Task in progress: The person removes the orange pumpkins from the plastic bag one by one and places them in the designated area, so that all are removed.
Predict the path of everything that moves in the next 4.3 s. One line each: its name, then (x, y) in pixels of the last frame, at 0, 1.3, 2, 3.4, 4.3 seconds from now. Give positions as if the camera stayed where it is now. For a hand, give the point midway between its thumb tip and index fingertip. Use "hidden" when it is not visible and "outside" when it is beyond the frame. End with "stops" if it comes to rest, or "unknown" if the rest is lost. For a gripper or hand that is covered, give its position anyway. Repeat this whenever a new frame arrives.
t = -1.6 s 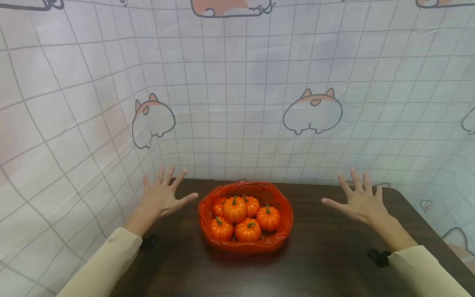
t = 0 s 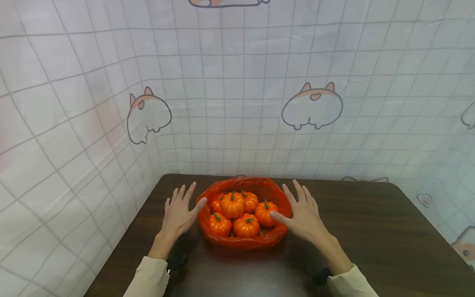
small orange pumpkin: (232, 205) (232, 205) (232, 205) (236, 199) (252, 192)
left hand: (201, 189) (200, 196) stops
right hand: (275, 197) (237, 197) (234, 200) (239, 196) (254, 190)

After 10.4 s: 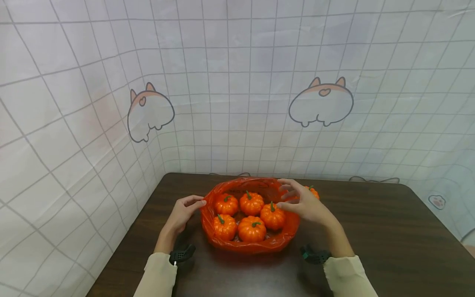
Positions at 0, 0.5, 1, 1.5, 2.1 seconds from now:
right hand: (276, 191) (271, 200) (272, 205) stops

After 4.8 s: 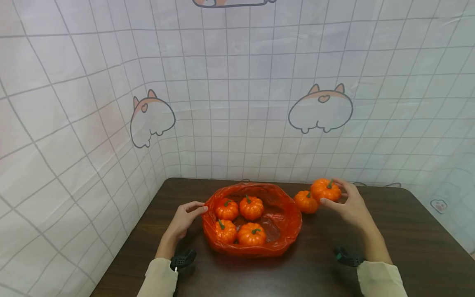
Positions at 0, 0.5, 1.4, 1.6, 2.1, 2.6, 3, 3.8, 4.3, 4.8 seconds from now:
small orange pumpkin: (326, 191) (333, 199) (334, 208) (334, 208) stops
right hand: (323, 187) (330, 195) (330, 203) (329, 202) (329, 200) (328, 198) (328, 198) (331, 196) (326, 179) (282, 191)

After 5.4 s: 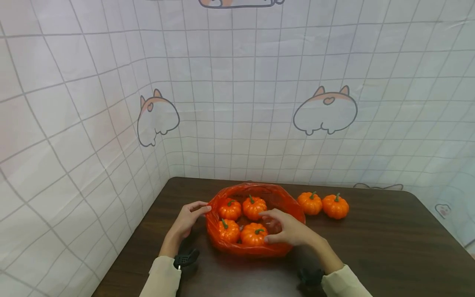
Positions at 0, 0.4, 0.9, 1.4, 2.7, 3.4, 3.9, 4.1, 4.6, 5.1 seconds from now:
small orange pumpkin: (255, 235) (255, 235) (254, 236) (255, 237) (272, 215) (290, 203) (310, 194) (319, 191) (342, 188) (350, 192)
right hand: (260, 223) (256, 230) (255, 230) (256, 230) (272, 208) (290, 197) (309, 189) (318, 186) (339, 183) (347, 187)

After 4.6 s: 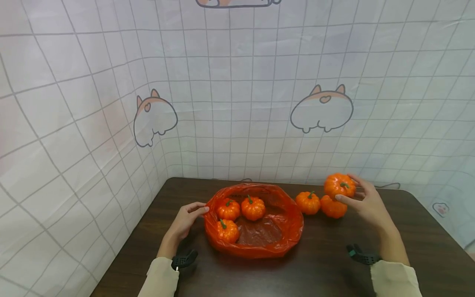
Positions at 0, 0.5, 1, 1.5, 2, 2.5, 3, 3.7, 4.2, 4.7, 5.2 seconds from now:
small orange pumpkin: (340, 187) (349, 192) (357, 196) (360, 201) (362, 203) (361, 207) stops
right hand: (337, 182) (345, 186) (353, 191) (357, 196) (360, 198) (360, 201) (360, 200) (361, 199) (363, 195) (339, 179) (291, 185)

